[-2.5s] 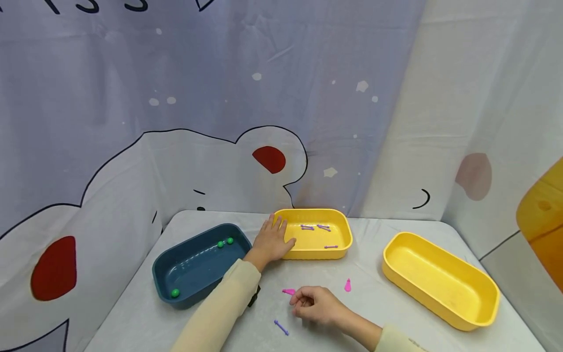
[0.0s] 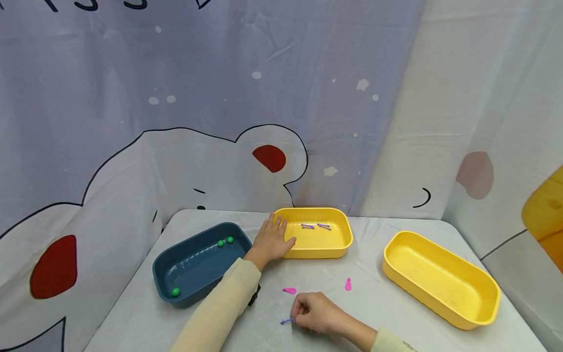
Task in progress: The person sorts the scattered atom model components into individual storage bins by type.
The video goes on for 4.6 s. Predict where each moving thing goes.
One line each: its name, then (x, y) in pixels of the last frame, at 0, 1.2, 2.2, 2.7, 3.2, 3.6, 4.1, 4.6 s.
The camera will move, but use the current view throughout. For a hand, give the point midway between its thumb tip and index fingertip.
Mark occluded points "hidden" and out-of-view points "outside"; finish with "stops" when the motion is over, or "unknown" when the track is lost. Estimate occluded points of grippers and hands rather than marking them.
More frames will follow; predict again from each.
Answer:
purple bond stick: (288, 321) (303, 276) (316, 233) (319, 224) (322, 220) (323, 242) (323, 242) hidden
right hand: (294, 318) (307, 275) (320, 233) (321, 223) (322, 219) (325, 212) (336, 215) (355, 223)

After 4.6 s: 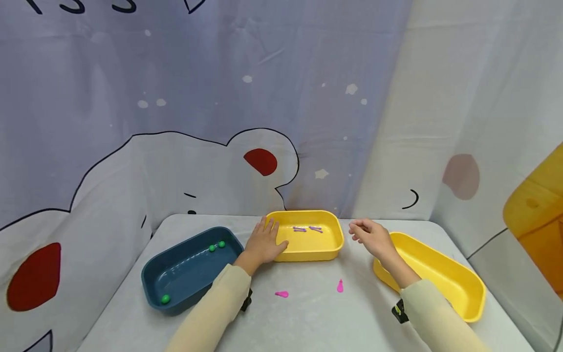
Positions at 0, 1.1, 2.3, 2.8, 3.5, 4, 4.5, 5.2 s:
right hand: (345, 224) (396, 250) (445, 273) (443, 277) stops

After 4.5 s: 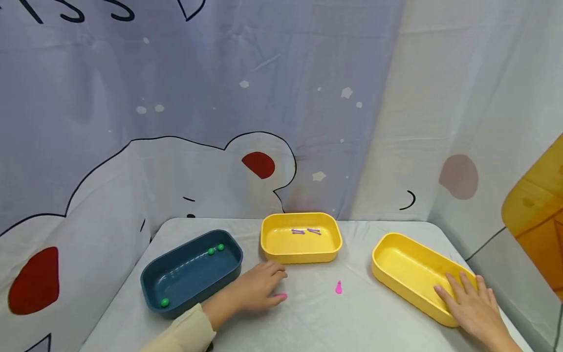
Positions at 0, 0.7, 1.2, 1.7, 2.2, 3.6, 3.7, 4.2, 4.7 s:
pink teardrop-shaped model piece: (282, 295) (282, 295) (282, 295) (282, 296) (281, 295) (307, 285) (309, 283) (327, 281) (346, 279)
left hand: (284, 283) (276, 294) (275, 296) (276, 296) (275, 293) (303, 286) (305, 285) (322, 280) (340, 278)

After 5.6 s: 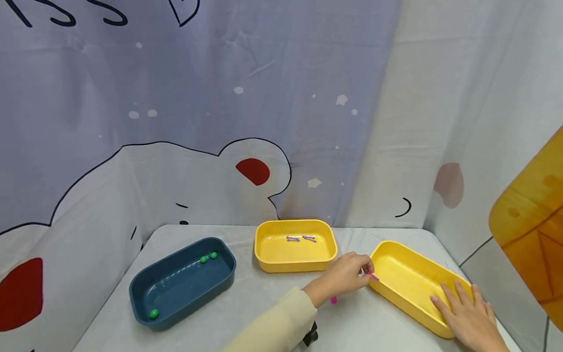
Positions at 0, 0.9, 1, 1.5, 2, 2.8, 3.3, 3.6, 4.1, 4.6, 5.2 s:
pink teardrop-shaped model piece: (373, 277) (389, 265) (390, 264) (401, 262) (393, 282) stops
left hand: (367, 274) (382, 262) (383, 261) (391, 259) (385, 256) (356, 264) (341, 279) (335, 285) (331, 289) (332, 292) (331, 296)

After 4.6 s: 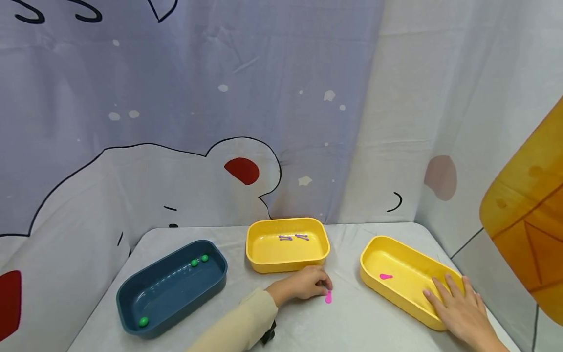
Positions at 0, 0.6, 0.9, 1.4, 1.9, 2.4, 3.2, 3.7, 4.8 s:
pink teardrop-shaped model piece: (329, 297) (333, 301) (333, 300) (335, 296) (345, 286) (358, 282) (378, 259) (381, 247) (372, 262)
left hand: (325, 290) (325, 294) (326, 294) (327, 292) (336, 284) (350, 279) (370, 256) (373, 246) (364, 245)

